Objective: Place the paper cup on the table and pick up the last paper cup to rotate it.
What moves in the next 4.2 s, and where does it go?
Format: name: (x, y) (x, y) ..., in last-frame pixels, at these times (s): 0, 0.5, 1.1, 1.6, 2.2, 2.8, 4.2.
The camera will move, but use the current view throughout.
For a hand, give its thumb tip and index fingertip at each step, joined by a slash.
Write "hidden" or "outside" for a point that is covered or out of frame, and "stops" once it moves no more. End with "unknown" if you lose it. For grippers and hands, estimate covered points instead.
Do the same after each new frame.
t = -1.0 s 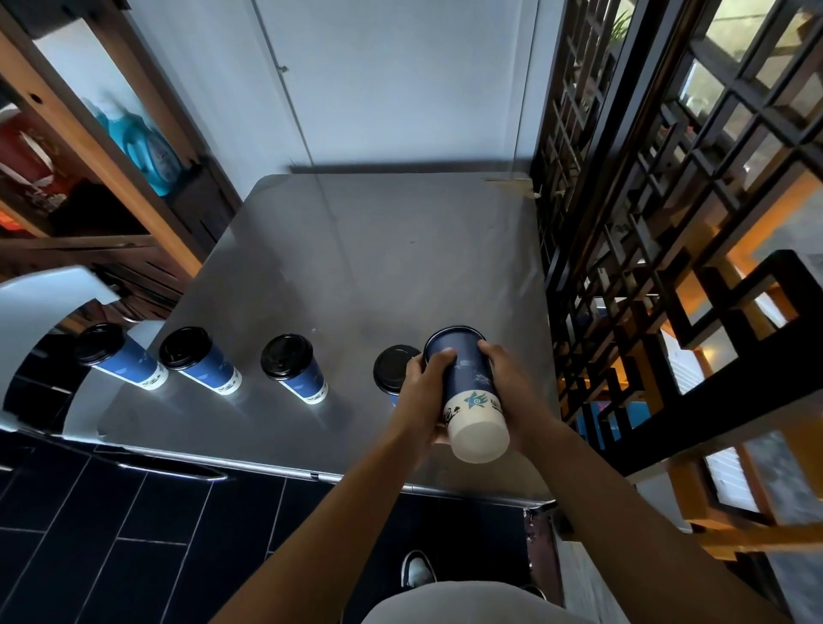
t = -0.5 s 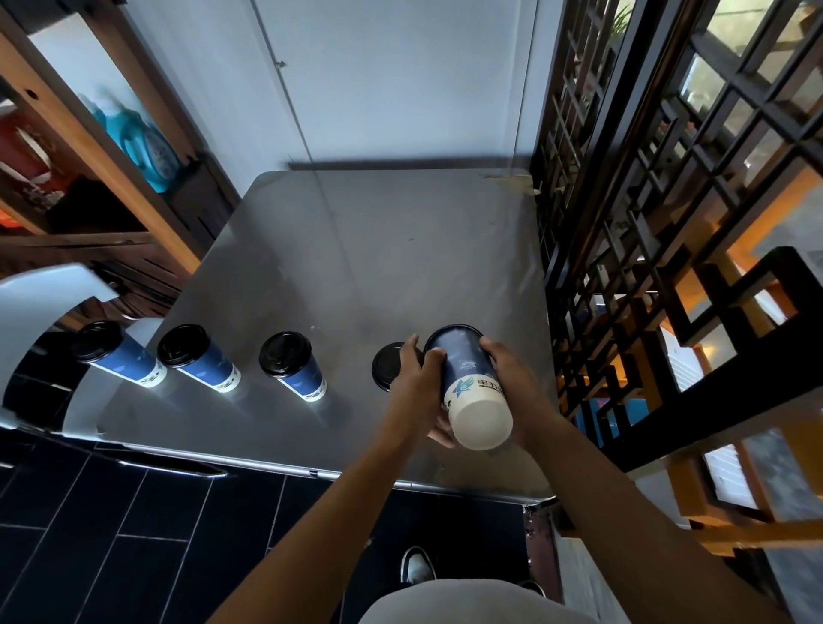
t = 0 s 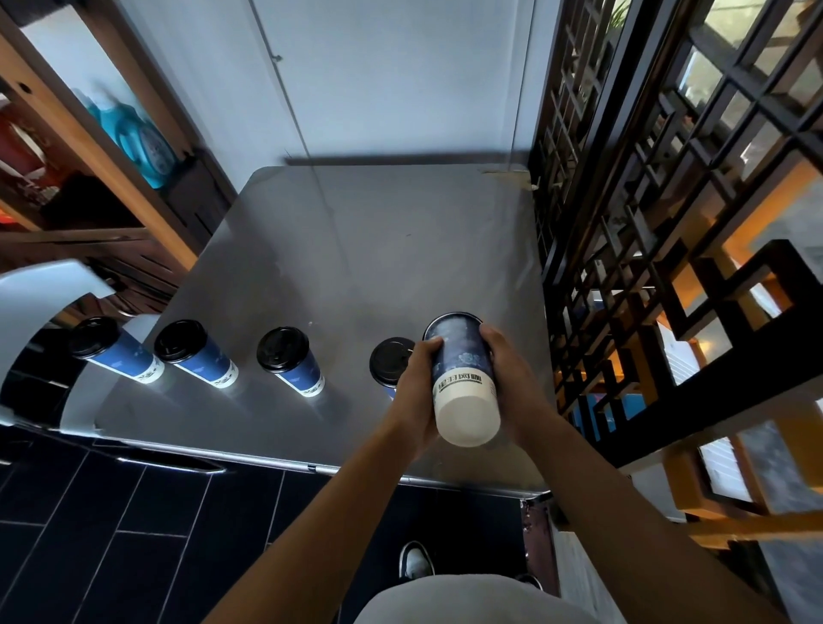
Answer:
blue and white paper cup with black lid: (460, 377) (459, 392) (465, 381) (451, 371) (463, 375) (462, 387) (510, 386)
left hand: (447, 349)/(467, 368) (458, 345)/(449, 362) (447, 335)/(436, 348) (437, 351)/(467, 366) (452, 350)/(456, 352) (443, 391)/(437, 344) (492, 413)/(486, 378)
right hand: (474, 324)/(459, 337) (467, 332)/(459, 324) (481, 332)/(468, 327) (485, 328)/(465, 326) (487, 322)/(475, 314) (463, 400)/(468, 378) (515, 422)/(520, 388)

